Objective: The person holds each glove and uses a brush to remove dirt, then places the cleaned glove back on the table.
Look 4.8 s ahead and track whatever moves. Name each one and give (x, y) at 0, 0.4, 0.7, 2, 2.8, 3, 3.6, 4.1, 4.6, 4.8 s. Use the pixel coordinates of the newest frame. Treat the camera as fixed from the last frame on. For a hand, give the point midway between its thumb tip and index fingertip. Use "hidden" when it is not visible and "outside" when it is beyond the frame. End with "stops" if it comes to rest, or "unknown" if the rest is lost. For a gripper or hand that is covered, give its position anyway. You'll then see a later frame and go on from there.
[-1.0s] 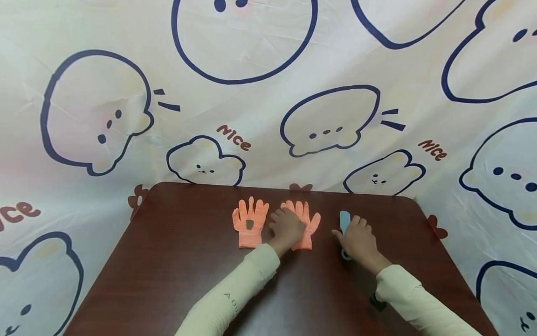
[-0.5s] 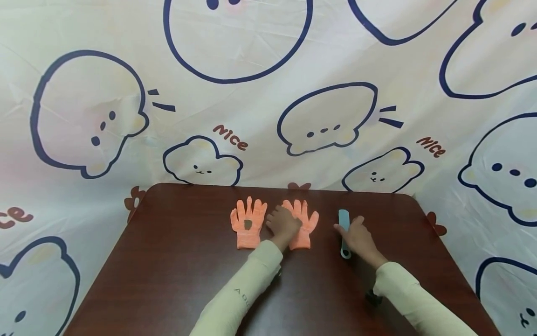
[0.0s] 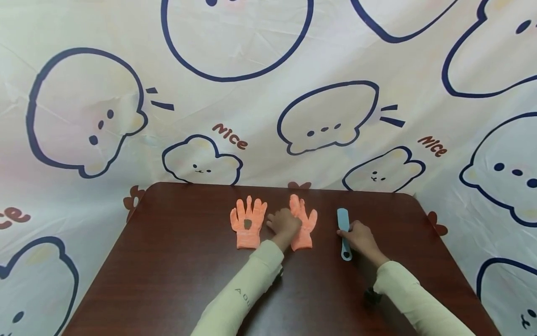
light blue brush: (345, 231) (345, 229) (342, 219) (317, 199) (298, 216) (302, 216) (319, 211) (311, 214) (320, 214) (324, 211)
left hand: (291, 218) (296, 220) (301, 214) (287, 214) (285, 207) (284, 206) (283, 206) (291, 205) (287, 206) (285, 206)
right hand: (339, 234) (340, 235) (336, 224) (308, 207) (299, 226) (301, 224) (316, 220) (310, 224) (319, 223) (320, 219)

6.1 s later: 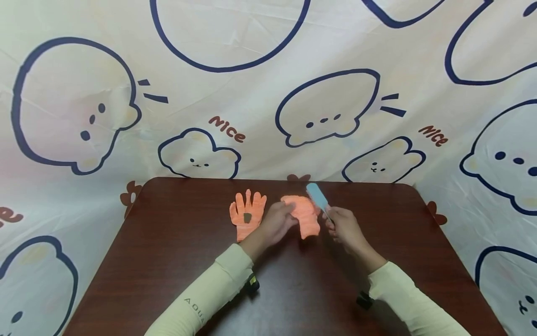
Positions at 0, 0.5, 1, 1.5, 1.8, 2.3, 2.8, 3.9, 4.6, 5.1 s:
light blue brush: (322, 203) (317, 206) (325, 201) (315, 206) (322, 204) (317, 203) (316, 204) (316, 204) (330, 196) (317, 202)
right hand: (320, 213) (316, 215) (322, 209) (314, 215) (320, 212) (317, 212) (315, 213) (317, 212) (326, 204) (317, 211)

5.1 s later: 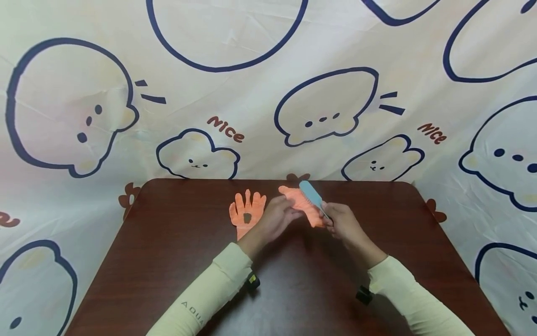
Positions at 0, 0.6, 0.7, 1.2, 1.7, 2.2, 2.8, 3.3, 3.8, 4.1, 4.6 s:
light blue brush: (316, 202) (329, 196) (328, 196) (319, 201) (325, 199) (313, 203) (330, 198) (315, 203) (325, 200) (335, 196) (316, 203)
left hand: (293, 194) (284, 203) (283, 201) (289, 205) (290, 206) (293, 202) (288, 210) (291, 207) (291, 209) (283, 206) (292, 207)
right hand: (317, 211) (326, 205) (325, 204) (318, 208) (323, 206) (314, 211) (327, 205) (316, 212) (325, 206) (333, 204) (317, 212)

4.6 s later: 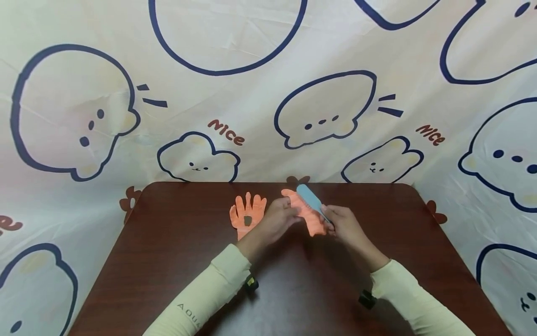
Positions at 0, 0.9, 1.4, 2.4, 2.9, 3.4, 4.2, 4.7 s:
light blue brush: (315, 204) (326, 201) (323, 201) (325, 202) (341, 198) (323, 205) (328, 204) (329, 203)
right hand: (317, 213) (325, 210) (323, 209) (326, 211) (337, 207) (324, 216) (328, 214) (331, 211)

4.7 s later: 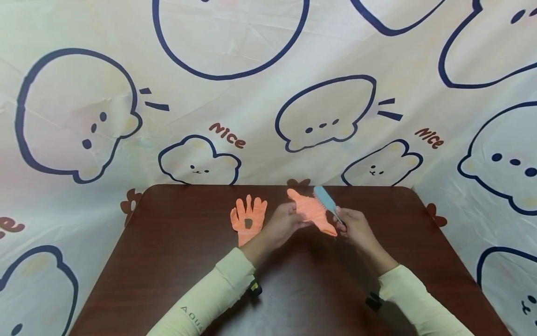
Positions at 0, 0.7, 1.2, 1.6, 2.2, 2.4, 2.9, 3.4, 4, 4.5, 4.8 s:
orange knit glove: (313, 210) (309, 220) (298, 205) (306, 196) (309, 202) (308, 203) (306, 211) (297, 210) (297, 204) (305, 206) (304, 208)
light blue brush: (330, 205) (335, 194) (333, 196) (321, 204) (325, 217) (322, 219) (321, 226) (321, 207) (334, 202) (322, 206) (315, 207)
left hand: (293, 215) (300, 212) (293, 202) (307, 213) (292, 199) (293, 206) unknown
right hand: (331, 214) (326, 209) (317, 203) (309, 201) (313, 199) (309, 200) (308, 205) (310, 205) (323, 205) (319, 215) (315, 217)

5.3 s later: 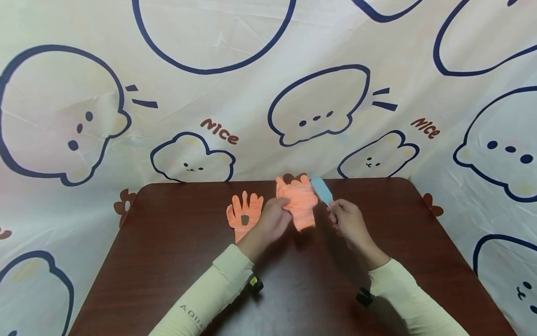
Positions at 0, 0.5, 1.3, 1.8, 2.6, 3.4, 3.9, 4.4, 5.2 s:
light blue brush: (327, 199) (309, 203) (326, 198) (316, 200) (310, 202) (329, 196) (313, 198) (329, 194) (320, 197)
left hand: (282, 196) (287, 196) (284, 198) (288, 199) (292, 198) stops
right hand: (325, 206) (310, 212) (322, 205) (316, 208) (314, 211) (326, 202) (315, 207) (327, 201) (321, 205)

